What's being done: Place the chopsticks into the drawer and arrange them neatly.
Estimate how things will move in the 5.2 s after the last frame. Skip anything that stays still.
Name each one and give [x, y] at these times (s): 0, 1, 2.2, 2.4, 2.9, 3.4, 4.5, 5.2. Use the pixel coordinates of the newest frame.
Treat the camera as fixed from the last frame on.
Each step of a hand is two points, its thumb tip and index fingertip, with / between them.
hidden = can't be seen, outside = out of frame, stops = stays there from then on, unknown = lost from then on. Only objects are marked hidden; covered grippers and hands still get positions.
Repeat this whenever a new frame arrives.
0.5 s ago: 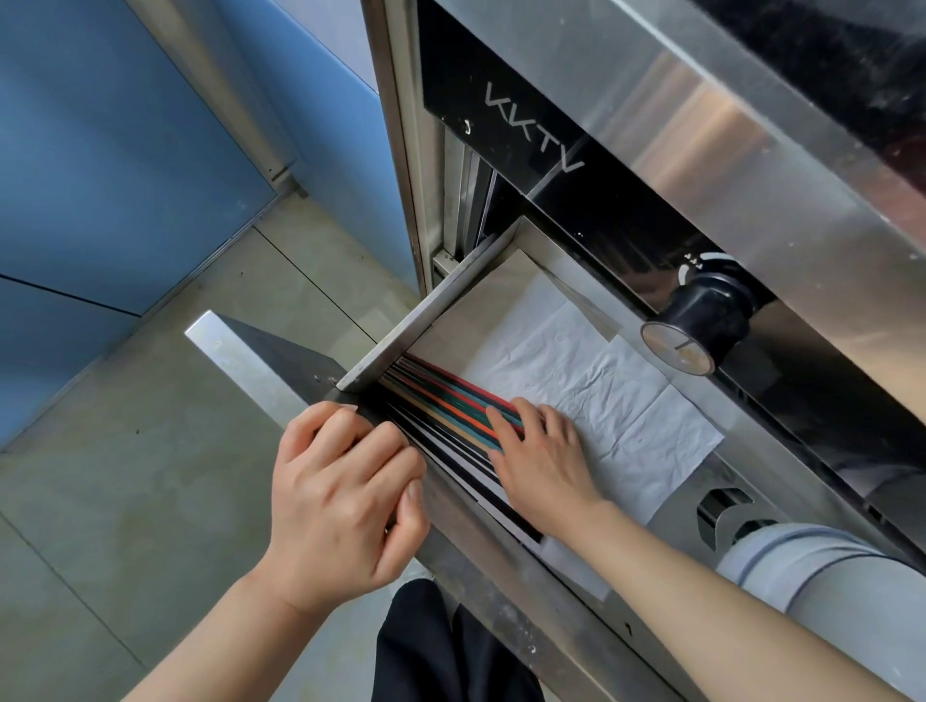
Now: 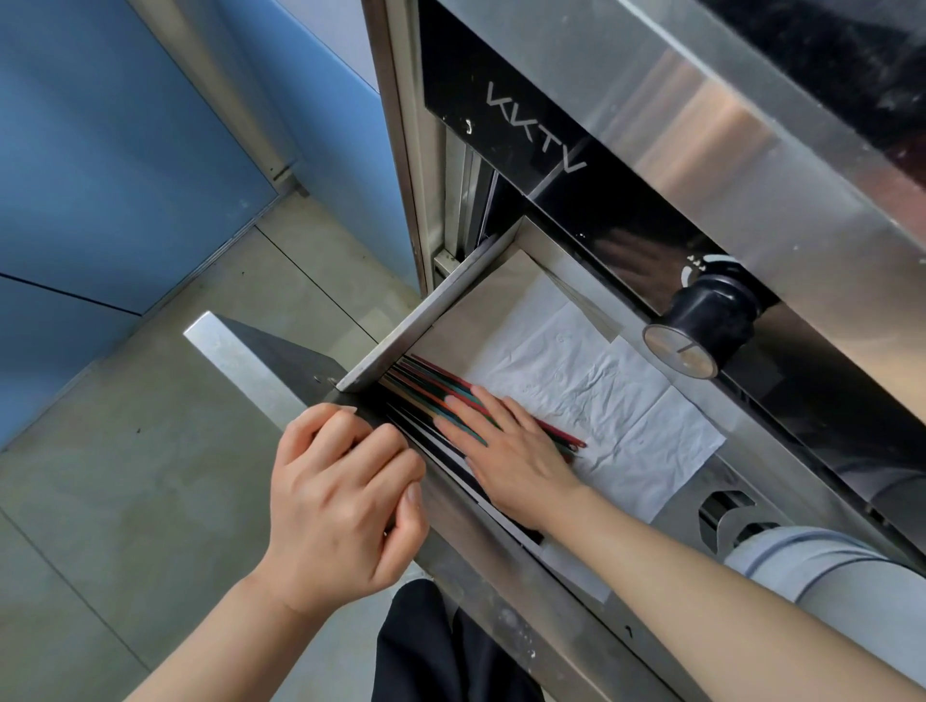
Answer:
bunch of colored and black chopsticks: [466, 417] [494, 408] [495, 403] [495, 405] [493, 407] [493, 406] [494, 403] [480, 409]
right hand: [468, 458]/[443, 413] [443, 420]/[438, 373] [427, 415]/[426, 370] [426, 409]/[425, 361] [434, 444]/[409, 398] [439, 430]/[416, 385] [440, 429]/[427, 378] [513, 478]/[474, 420]

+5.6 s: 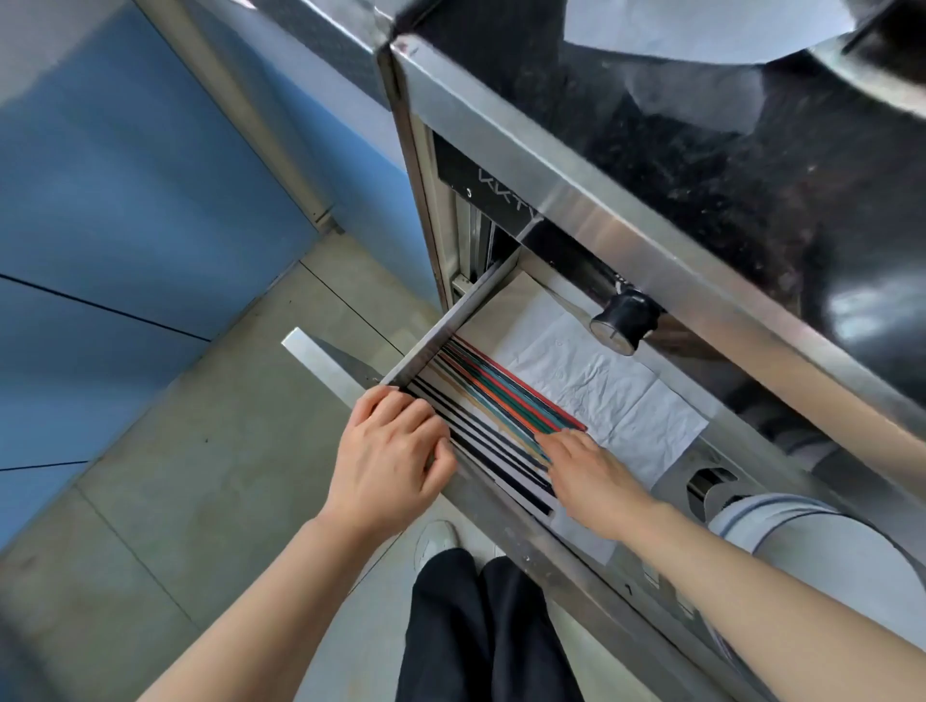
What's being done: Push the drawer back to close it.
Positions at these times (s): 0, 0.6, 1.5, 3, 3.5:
stainless steel drawer: [644, 499] [680, 539] [707, 578] [778, 482] [779, 466]
left hand: [435, 427]/[430, 447] [438, 440]/[444, 436] [445, 483]/[452, 497] [566, 365]/[596, 362] [579, 351]/[583, 324]
right hand: [559, 470]/[538, 423] [633, 546]/[617, 524] [661, 695]/[654, 680] [769, 511]/[768, 502] [775, 488]/[770, 480]

